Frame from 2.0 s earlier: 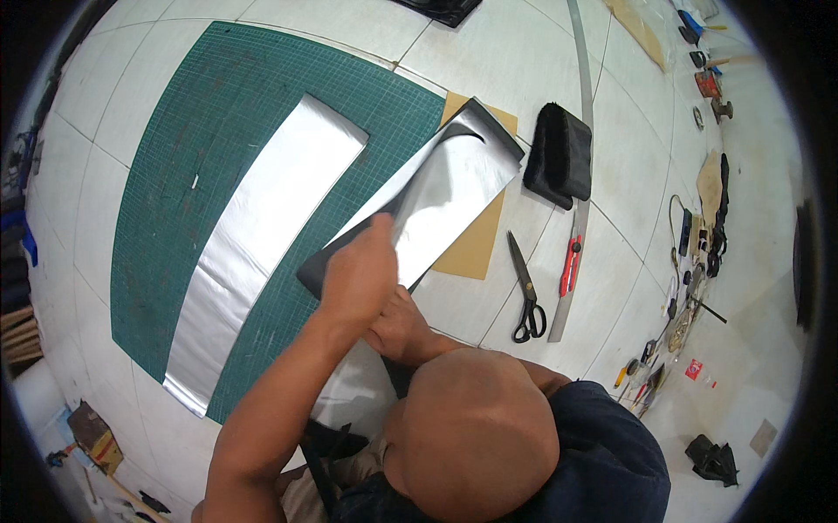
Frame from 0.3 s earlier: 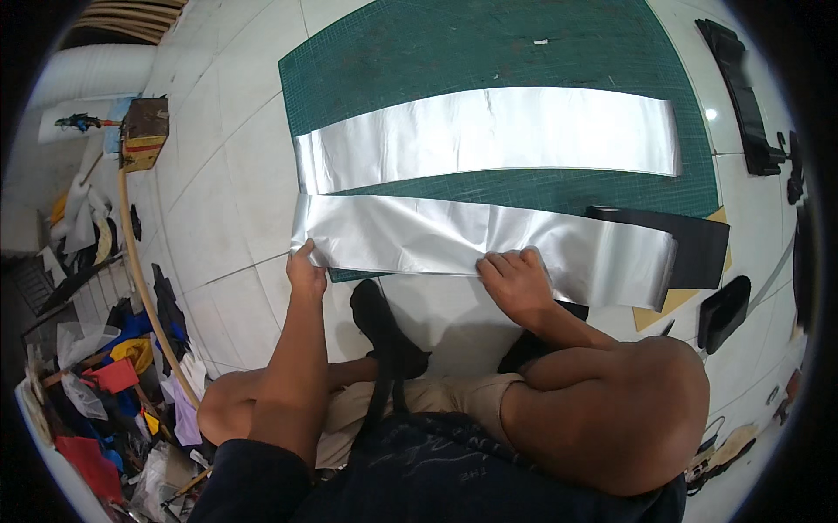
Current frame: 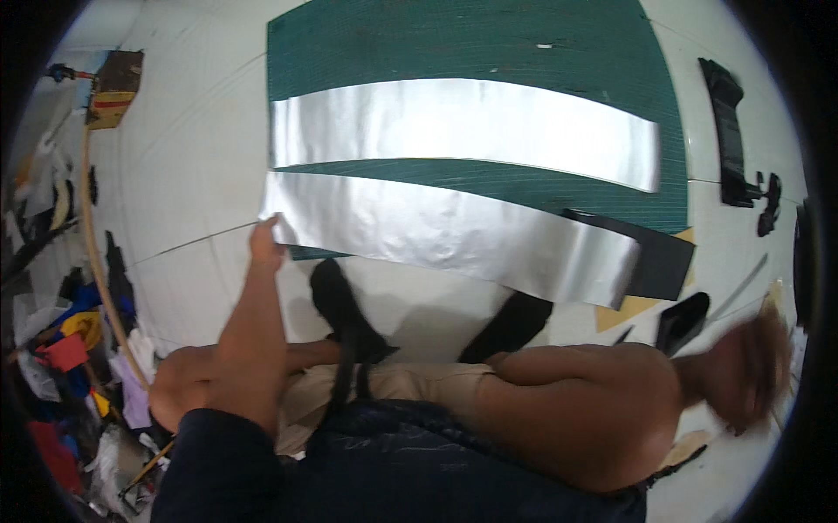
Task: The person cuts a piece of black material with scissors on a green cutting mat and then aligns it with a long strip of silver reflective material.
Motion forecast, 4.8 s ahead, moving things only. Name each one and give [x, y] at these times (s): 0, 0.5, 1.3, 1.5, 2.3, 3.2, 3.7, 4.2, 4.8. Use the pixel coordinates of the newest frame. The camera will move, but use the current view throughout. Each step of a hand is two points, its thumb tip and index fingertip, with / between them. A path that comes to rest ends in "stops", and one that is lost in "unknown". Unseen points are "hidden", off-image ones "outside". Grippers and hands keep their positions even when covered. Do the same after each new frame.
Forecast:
silver strip with black backing: [448, 230] [462, 233] [448, 236] [453, 233] [479, 231] [500, 110] [493, 119] stops
left hand: [279, 213]/[278, 212] [293, 198]/[269, 197] [304, 197]/[275, 197] [288, 192]/[262, 189] [279, 195]/[268, 192] [242, 124]/[243, 125] [279, 124]/[278, 127] [287, 128]/[281, 127] [287, 129]/[280, 127]
right hand: [670, 271]/[676, 251] [579, 393]/[573, 379] [539, 403]/[530, 389] [675, 290]/[684, 278] [619, 276]/[623, 279] [662, 153]/[662, 158] [642, 154]/[652, 156] [650, 157]/[661, 155] [650, 158]/[656, 160]

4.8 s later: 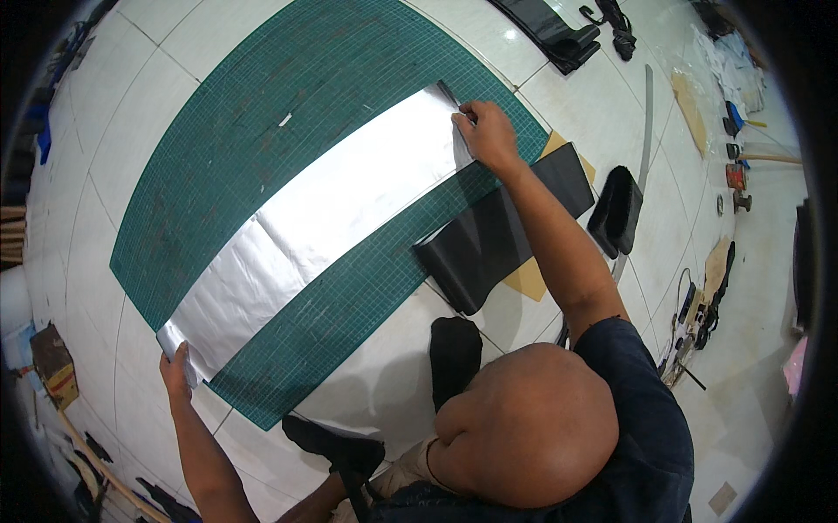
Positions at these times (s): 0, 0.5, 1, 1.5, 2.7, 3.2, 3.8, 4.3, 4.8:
silver strip with black backing: [301, 225] [308, 220] [301, 222] [302, 217] [346, 191] [348, 194] [357, 185] [358, 182] [352, 197]
left hand: [184, 343]/[180, 341] [187, 339]/[178, 337] [184, 336]/[173, 335] [184, 337]/[171, 340] [355, 148]/[344, 129] [368, 140]/[355, 124] [396, 120]/[383, 109] [394, 131]/[382, 108] [397, 133]/[384, 110]
right hand: [458, 116]/[467, 110] [462, 112]/[470, 103] [461, 114]/[468, 96] [463, 115]/[467, 94] [459, 115]/[460, 108] [469, 116]/[471, 109] [464, 189]/[457, 176] [467, 176]/[466, 160] [463, 138]/[461, 128]

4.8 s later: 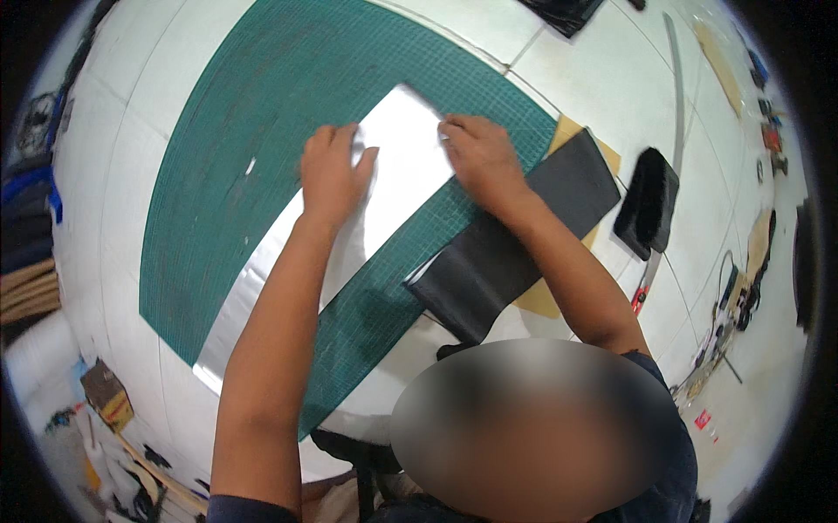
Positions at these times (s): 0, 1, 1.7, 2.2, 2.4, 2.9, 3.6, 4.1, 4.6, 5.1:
silver strip with black backing: [333, 235] [291, 276] [287, 278] [295, 267] [297, 265] [292, 272] [264, 230] [264, 203] stops
silver reflective strip: hidden hidden hidden [295, 271] [296, 270] [292, 277] [264, 233] hidden hidden hidden
black strip with silver reverse: [495, 255] [495, 255] [495, 255] [495, 255] [495, 255] [495, 255] [495, 255] [495, 255] [515, 249] [524, 237]
left hand: [372, 153]/[354, 127] [281, 358]/[245, 326] [237, 349]/[205, 341] [226, 360]/[217, 363] [227, 361]/[222, 359] [224, 369]/[222, 366] [210, 349]/[208, 349] [193, 352]/[185, 361] [429, 293]/[407, 264] [429, 275]/[413, 275]
right hand: [450, 145]/[447, 132] [466, 122]/[464, 108] [462, 117]/[467, 103] [456, 101]/[471, 84] [457, 97]/[470, 81] [451, 95]/[466, 89] [394, 47]/[408, 36] [414, 17]/[437, 4] [524, 289]/[526, 287] [474, 336]/[477, 334]

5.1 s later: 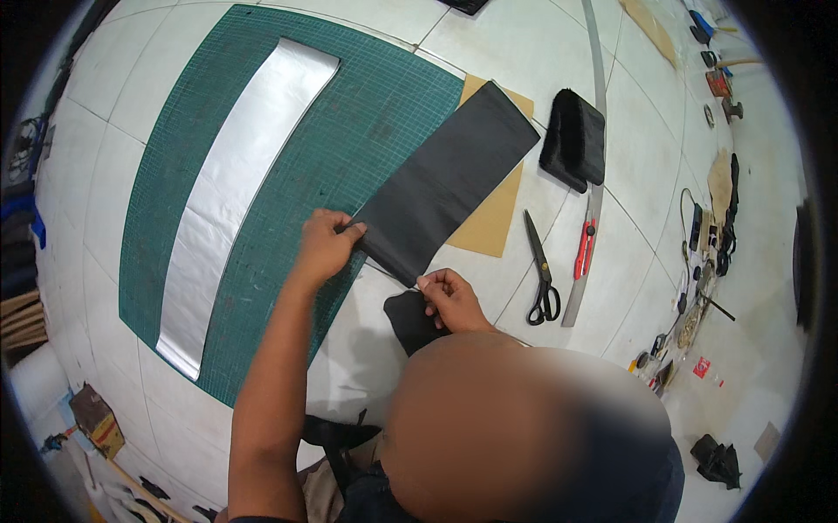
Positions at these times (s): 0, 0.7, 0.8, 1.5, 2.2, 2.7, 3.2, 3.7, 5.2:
black strip with silver reverse: [448, 180] [444, 180] [441, 180] [426, 205] [419, 212] [414, 212] [413, 216] [409, 216] [244, 149]
left hand: [365, 227]/[353, 232] [355, 224]/[345, 226] [350, 227]/[341, 228] [342, 253]/[321, 247] [339, 266]/[318, 260] [340, 268]/[324, 261] [336, 269]/[320, 263] [341, 269]/[320, 261] [188, 222]/[172, 226]
right hand: [419, 282]/[425, 285] [412, 271]/[421, 277] [413, 267]/[419, 278] [384, 295]/[385, 298] [476, 208]/[481, 204] [495, 140]/[501, 133] [496, 140]/[500, 128] [498, 138]/[498, 128] [306, 50]/[305, 44]

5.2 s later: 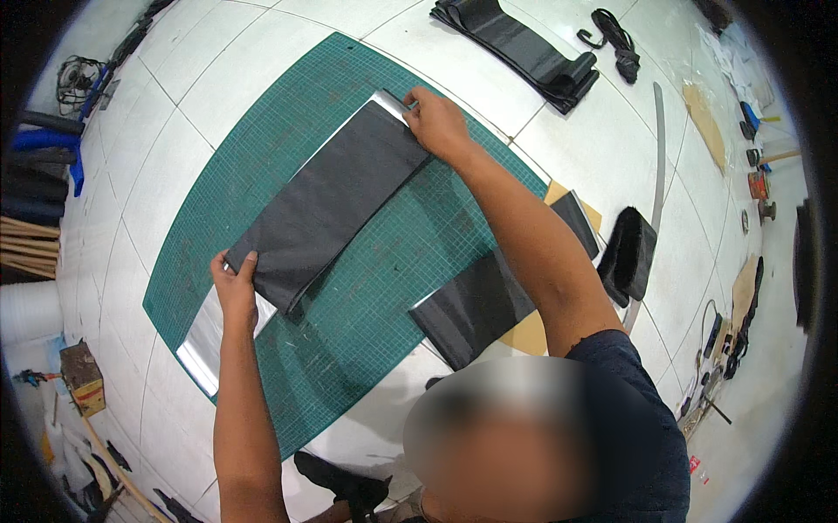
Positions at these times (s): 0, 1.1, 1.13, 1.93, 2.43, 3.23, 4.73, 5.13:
black strip with silver reverse: [327, 199] [344, 194] [343, 193] [342, 189] [345, 185] [345, 191] [303, 241] [290, 248]
left hand: [253, 253]/[232, 248] [272, 240]/[251, 237] [273, 240]/[252, 238] [318, 280]/[303, 233] [311, 266]/[309, 231] [306, 220]/[307, 195] [227, 351]/[231, 357] [220, 364]/[226, 369]
right hand: [409, 114]/[409, 106] [415, 114]/[416, 109] [416, 113]/[416, 108] [414, 112]/[418, 106] [419, 106]/[422, 106] [414, 113]/[417, 107] [428, 107]/[436, 99] [431, 105]/[436, 97]

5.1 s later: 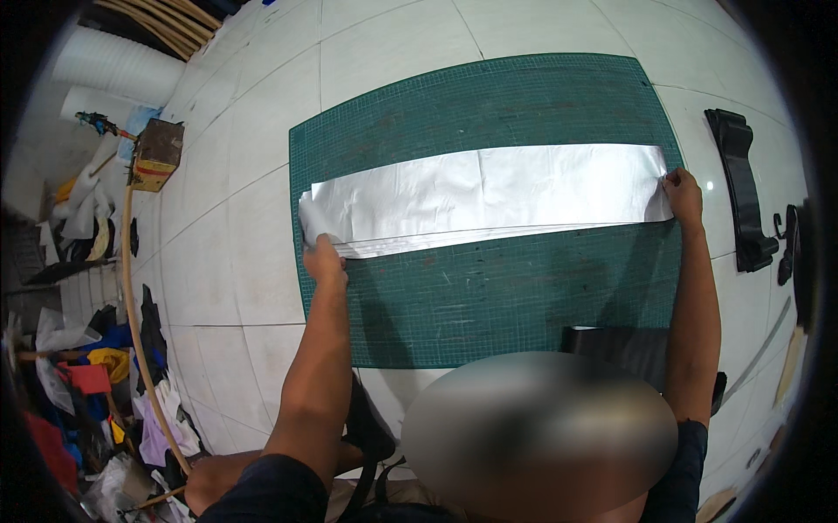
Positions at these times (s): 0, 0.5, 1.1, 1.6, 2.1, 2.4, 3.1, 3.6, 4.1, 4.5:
black strip with silver reverse: [484, 190] [483, 191] [495, 186] [492, 184] [493, 185] [498, 185] [524, 181] [527, 186] [509, 186] [493, 192]
left hand: [327, 235]/[325, 242] [311, 247]/[307, 251] [311, 240]/[308, 245] [299, 232]/[294, 241] [313, 228]/[299, 233] [405, 156]/[386, 139] [506, 160]/[496, 147] [493, 239]/[499, 183] [478, 236]/[486, 204] [469, 241]/[467, 206]
right hand: [668, 180]/[673, 177] [657, 179]/[662, 175] [653, 184]/[662, 181] [658, 174]/[666, 173] [663, 181]/[661, 181] [639, 219]/[638, 208] [561, 250]/[559, 234] [667, 224]/[673, 211] [659, 200]/[660, 194] [658, 200]/[662, 190]

